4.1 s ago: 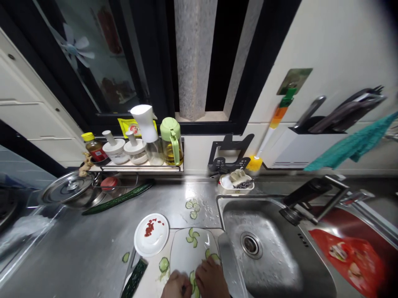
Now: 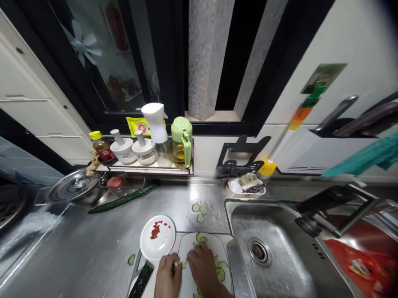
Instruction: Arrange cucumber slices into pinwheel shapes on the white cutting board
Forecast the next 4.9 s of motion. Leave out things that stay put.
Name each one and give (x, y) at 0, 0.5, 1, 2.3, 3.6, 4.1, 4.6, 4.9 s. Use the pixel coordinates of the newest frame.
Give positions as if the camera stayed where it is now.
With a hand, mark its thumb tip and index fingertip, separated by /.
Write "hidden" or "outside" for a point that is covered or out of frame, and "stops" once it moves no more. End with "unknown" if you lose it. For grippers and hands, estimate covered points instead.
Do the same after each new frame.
small stack of cucumber slices: (170, 270) (170, 270) (172, 270) (185, 286) (187, 268) stops
left hand: (178, 262)/(179, 259) (165, 270)/(165, 263) (166, 270)/(169, 271) (184, 274)/(182, 283) (181, 255)/(182, 259) (180, 256)/(185, 249) (182, 254)/(185, 260) (180, 252)/(184, 254)
right hand: (190, 256)/(188, 260) (198, 270)/(195, 274) (199, 284)/(197, 285) (190, 284)/(188, 287) (195, 265)/(188, 269) (193, 265)/(187, 265) stops

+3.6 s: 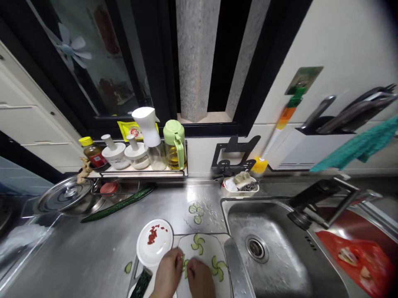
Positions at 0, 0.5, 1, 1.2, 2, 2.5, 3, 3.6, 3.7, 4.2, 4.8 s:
red goji berry: hidden hidden hidden hidden (149, 241) (173, 259) (185, 267) hidden hidden hidden hidden
left hand: (179, 258)/(181, 262) (179, 259)/(183, 252) (180, 257)/(184, 263) (178, 255)/(182, 257) (146, 244)/(151, 244) (173, 258)/(175, 263) (184, 265)/(184, 275) (181, 269)/(183, 276) (178, 269)/(182, 273) (180, 266)/(183, 274) (178, 266)/(183, 272)

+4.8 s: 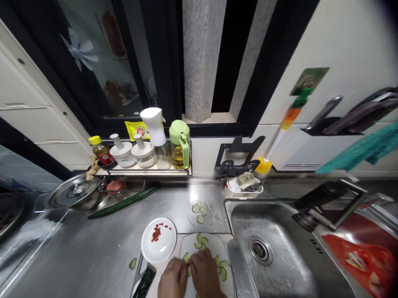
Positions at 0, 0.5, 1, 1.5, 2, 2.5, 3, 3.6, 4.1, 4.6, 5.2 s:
red goji berry: hidden hidden (153, 240) (181, 241) (201, 243) hidden hidden hidden hidden hidden hidden
left hand: (182, 264)/(186, 270) (148, 244)/(150, 244) (150, 241)/(153, 242) (180, 241)/(183, 242) (199, 243)/(203, 246) (199, 243)/(203, 246) (198, 244)/(203, 246) (194, 245)/(199, 246) (192, 248)/(196, 249) (193, 251)/(196, 251) (192, 253)/(196, 254)
right hand: (193, 262)/(190, 265) (199, 270)/(195, 271) (200, 276)/(196, 275) (210, 265)/(205, 265) (211, 254)/(204, 251) (210, 252)/(202, 244) (210, 251)/(202, 245) (208, 245)/(205, 249) (218, 248)/(214, 249) (226, 266)/(222, 269) (225, 268)/(221, 270)

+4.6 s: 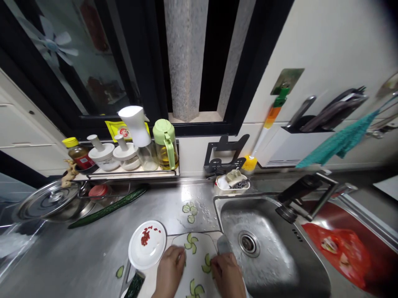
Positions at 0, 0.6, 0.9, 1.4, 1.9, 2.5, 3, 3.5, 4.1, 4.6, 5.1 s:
red goji berry: hidden hidden hidden hidden (143, 242) (148, 241) (191, 242) hidden hidden hidden hidden
left hand: (182, 251)/(186, 251) (182, 253)/(186, 254) (182, 253)/(185, 254) (167, 249)/(170, 249) (141, 242)/(142, 243) (147, 242)/(150, 243) (188, 243)/(192, 245) stops
right hand: (215, 262)/(211, 266) (214, 264)/(211, 267) (215, 266)/(211, 268) (209, 264)/(206, 267) (187, 270)/(185, 273) (193, 264)/(190, 267) (202, 248)/(198, 252) (198, 243)/(194, 245) stops

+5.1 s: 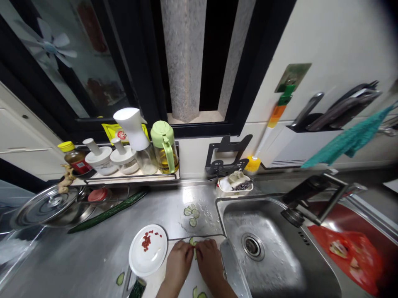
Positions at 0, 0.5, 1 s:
left hand: (189, 247)/(194, 249) (187, 249)/(191, 246) (137, 254)/(140, 252)
right hand: (200, 248)/(196, 249) (201, 247)/(197, 251) (201, 273)/(198, 277)

